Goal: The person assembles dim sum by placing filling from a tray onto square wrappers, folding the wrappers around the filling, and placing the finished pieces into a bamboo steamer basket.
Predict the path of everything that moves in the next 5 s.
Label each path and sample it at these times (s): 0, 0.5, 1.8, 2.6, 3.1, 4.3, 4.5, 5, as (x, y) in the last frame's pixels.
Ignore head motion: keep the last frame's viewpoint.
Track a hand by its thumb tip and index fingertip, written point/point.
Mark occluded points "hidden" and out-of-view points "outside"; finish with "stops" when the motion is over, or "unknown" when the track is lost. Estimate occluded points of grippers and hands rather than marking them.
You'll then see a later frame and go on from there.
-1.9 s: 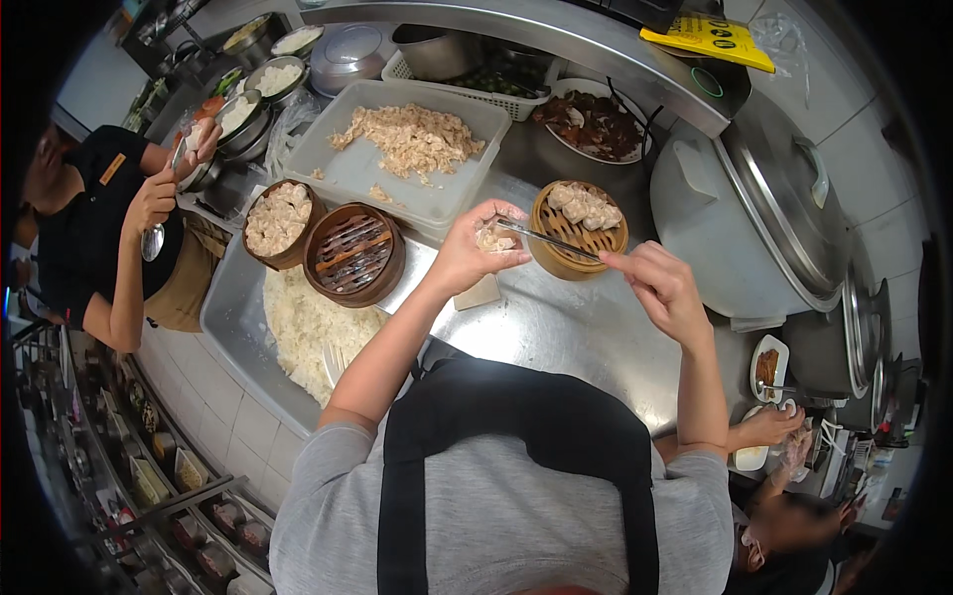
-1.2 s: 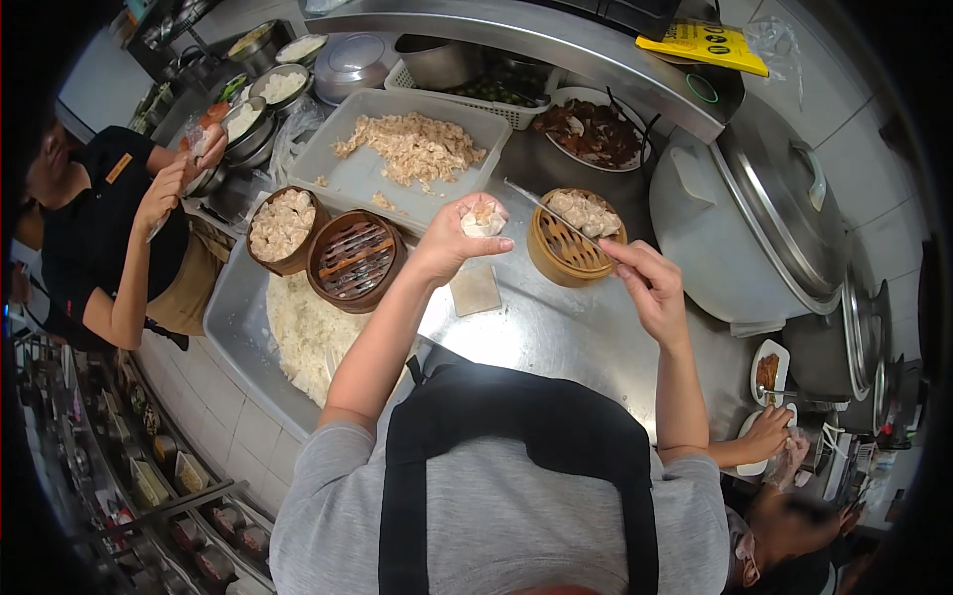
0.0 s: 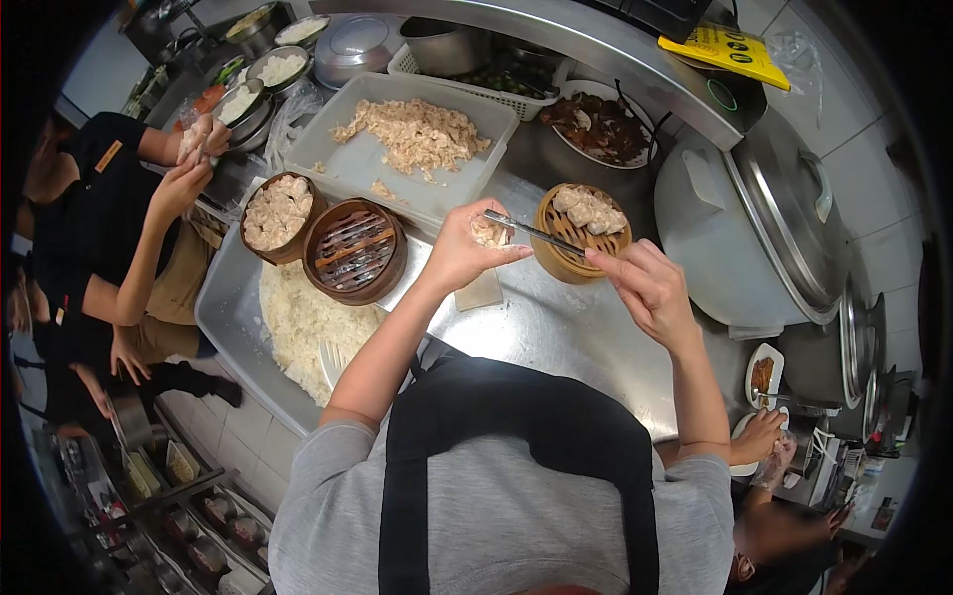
metal table knife: (542, 235) (550, 251) (562, 240) (601, 266) (602, 258) (588, 250) (599, 255) (596, 253)
siomai dumpling: (491, 231) (486, 232) (492, 237) (541, 193) (551, 220) stops
left hand: (529, 244)/(508, 230) (521, 248)/(507, 235) (514, 258)/(510, 229) (552, 203)/(548, 184) (548, 222)/(556, 201) (545, 206)/(548, 194) (531, 217)/(532, 202) (538, 219)/(545, 204)
right hand: (614, 272)/(593, 247) (635, 278)/(601, 256) (627, 276)/(605, 251) (632, 279)/(619, 261) (629, 275)/(616, 262) (616, 279)/(611, 264) (635, 282)/(629, 271) (633, 272)/(626, 261)

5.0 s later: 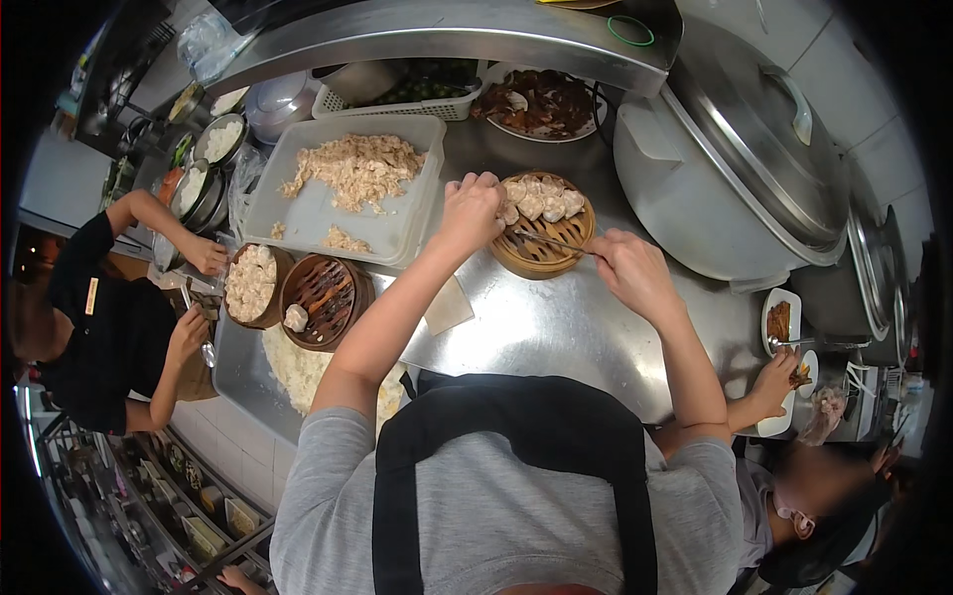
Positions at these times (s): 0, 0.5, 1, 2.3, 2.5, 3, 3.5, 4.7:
metal table knife: (557, 244) (553, 240) (548, 237) (549, 227) (550, 234) (554, 240) (520, 242) (382, 180)
square dumpling wrapper: (448, 306) (448, 306) (448, 306) (448, 306) (448, 306) (448, 306) (454, 302) (363, 289)
left hand: (494, 221)/(498, 203) (478, 199)/(478, 185) (460, 263)/(460, 251) (498, 218)/(495, 189) (492, 213)/(497, 193) (463, 264)/(462, 244) (460, 312)/(457, 307) (354, 283)/(368, 261)
right hand: (601, 255)/(592, 244) (593, 250)/(590, 245) (588, 236)/(576, 227) (594, 248)/(589, 239) (591, 254)/(588, 246) (598, 250)/(594, 243) (575, 250)/(567, 242) (409, 158)/(393, 166)

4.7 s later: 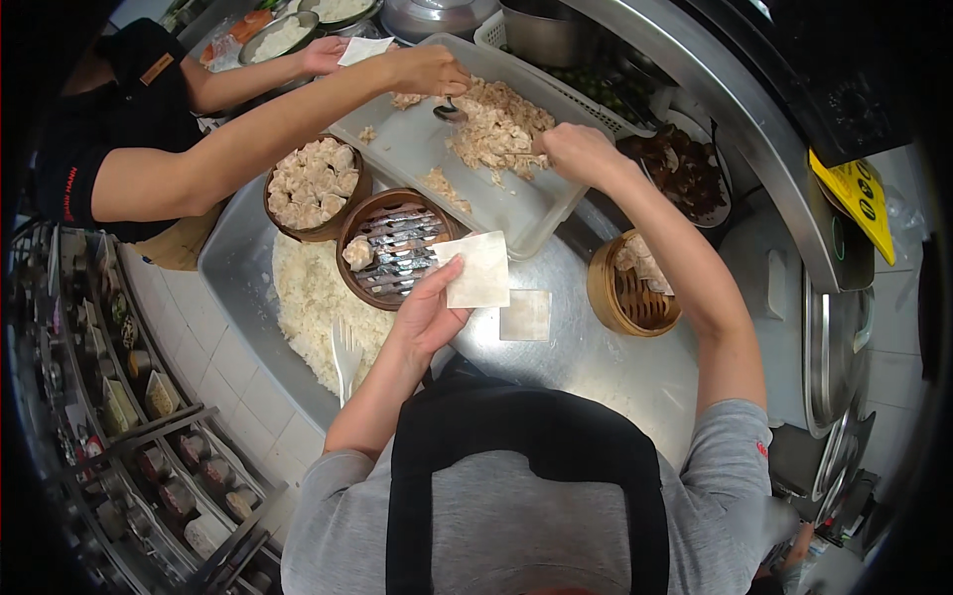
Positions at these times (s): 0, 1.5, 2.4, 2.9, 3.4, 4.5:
metal table knife: (521, 153) (608, 166) (669, 219) (608, 292) (659, 307) (649, 324)
square dumpling wrapper: (474, 271) (508, 197) (538, 157) (557, 254) (619, 295) (597, 302)
left hand: (458, 254)/(475, 233) (508, 179)/(510, 177) (524, 152)/(542, 144) (544, 204)/(571, 206) (593, 273)/(622, 246) (608, 313)/(605, 281)
right hand: (563, 151)/(539, 147) (664, 191)/(643, 175) (698, 272)/(689, 245) (655, 350)/(645, 320) (713, 353)/(697, 328) (708, 373)/(698, 351)

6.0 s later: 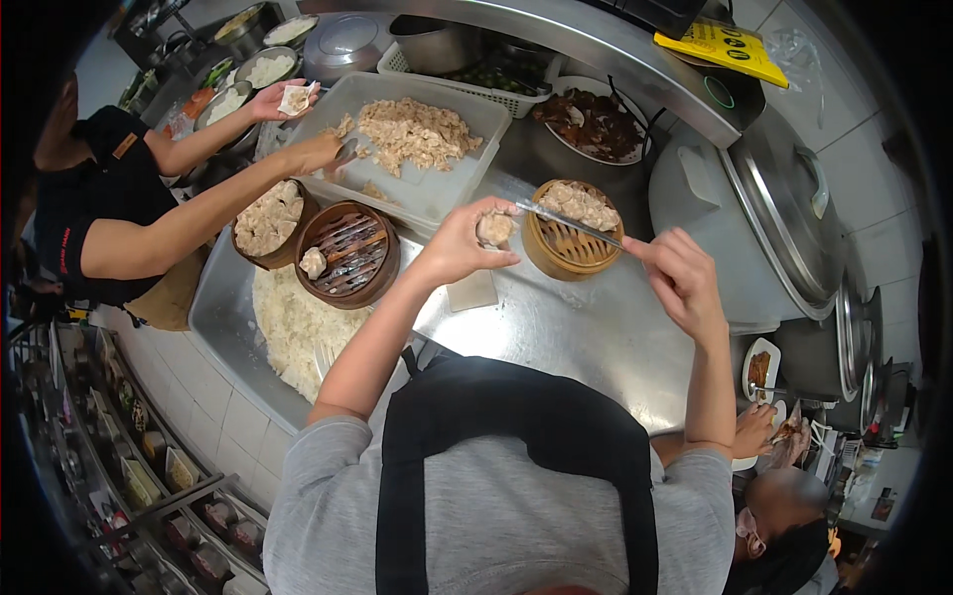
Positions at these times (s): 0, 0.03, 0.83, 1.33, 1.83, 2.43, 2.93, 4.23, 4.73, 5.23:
metal table knife: (573, 223) (574, 221) (552, 228) (553, 231) (544, 262) (525, 250) (538, 251) (606, 261) (608, 259) (584, 253)
square dumpling wrapper: (496, 226) (498, 233) (472, 223) (486, 230) (475, 239) (481, 238) (485, 244) (552, 230) stops
left hand: (520, 248)/(508, 226) (519, 252)/(509, 227) (503, 228)/(490, 217) (520, 250)/(506, 224) (516, 259)/(499, 240) (518, 256)/(497, 245) (509, 261)/(504, 237) (548, 239)/(553, 214) (526, 223)/(525, 211) (534, 211)/(527, 207)
right hand: (649, 268)/(628, 244) (648, 266)/(629, 243) (624, 268)/(606, 247) (622, 270)/(605, 249) (629, 285)/(604, 262) (606, 280)/(580, 256) (617, 282)/(592, 255) (635, 270)/(618, 261) (640, 270)/(625, 263) (625, 268)/(615, 261)

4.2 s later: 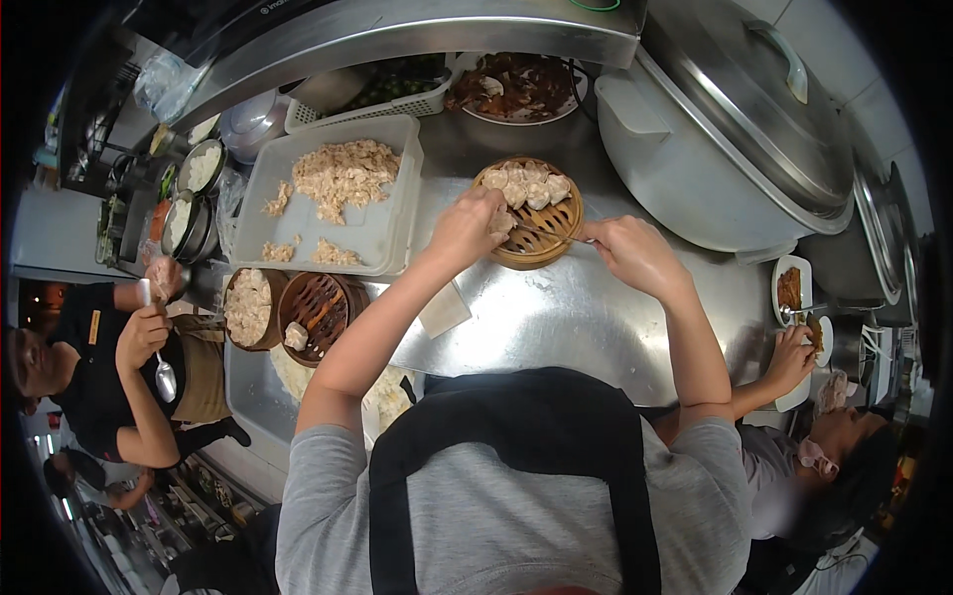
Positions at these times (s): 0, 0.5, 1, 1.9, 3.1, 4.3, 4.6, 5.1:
metal table knife: (566, 238) (566, 236) (536, 240) (551, 232) (556, 231) (405, 200) (346, 188) (342, 184)
square dumpling wrapper: (444, 309) (444, 309) (444, 309) (444, 309) (444, 309) (378, 320) (390, 327) (314, 317)
left hand: (503, 232)/(498, 204) (471, 226)/(466, 213) (481, 207)/(473, 204) (484, 215)/(479, 208) (459, 220)/(452, 210) (362, 307)/(383, 287) (377, 317)/(392, 297) (300, 310)/(309, 291)
right hand: (602, 236)/(580, 232) (604, 237)/(587, 234) (586, 241)/(574, 236) (604, 228)/(590, 223) (606, 232)/(591, 225) (443, 192)/(431, 188) (372, 167)/(356, 173) (374, 156)/(358, 169)

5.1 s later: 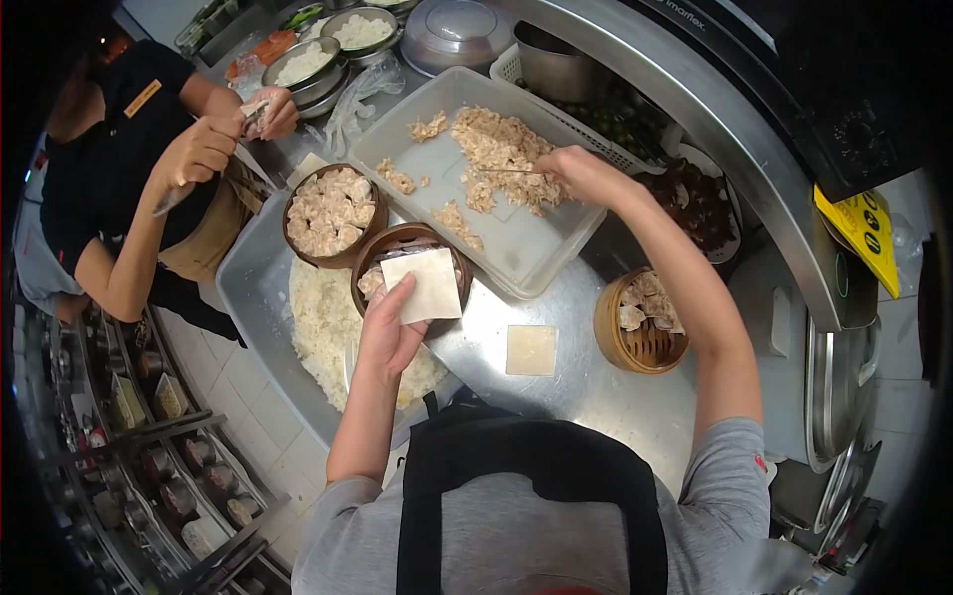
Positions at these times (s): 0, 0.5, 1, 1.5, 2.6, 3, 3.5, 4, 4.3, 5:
metal table knife: (514, 170) (535, 201) (606, 207) (619, 239) (605, 326) (582, 353) (594, 358) (632, 351) (642, 383) (662, 341)
square dumpling wrapper: (421, 286) (403, 255) (527, 225) (529, 241) (547, 298) (542, 313) (546, 323) (584, 336) (585, 367) (568, 336)
left hand: (411, 269)/(425, 251) (385, 239)/(404, 222) (530, 206)/(525, 203) (523, 252)/(529, 219) (508, 243)/(555, 238) (517, 267)/(545, 264) (531, 286)/(554, 280) (563, 322)/(583, 286) (589, 398)/(604, 357) (591, 352)/(588, 317)
right hand: (563, 173)/(537, 169) (580, 193)/(562, 194) (662, 224)/(644, 212) (678, 271)/(664, 257) (664, 385)/(653, 359) (644, 395)/(623, 373) (657, 393)/(635, 373) (696, 386)/(681, 366) (718, 393)/(699, 380) (716, 397)/(706, 377)

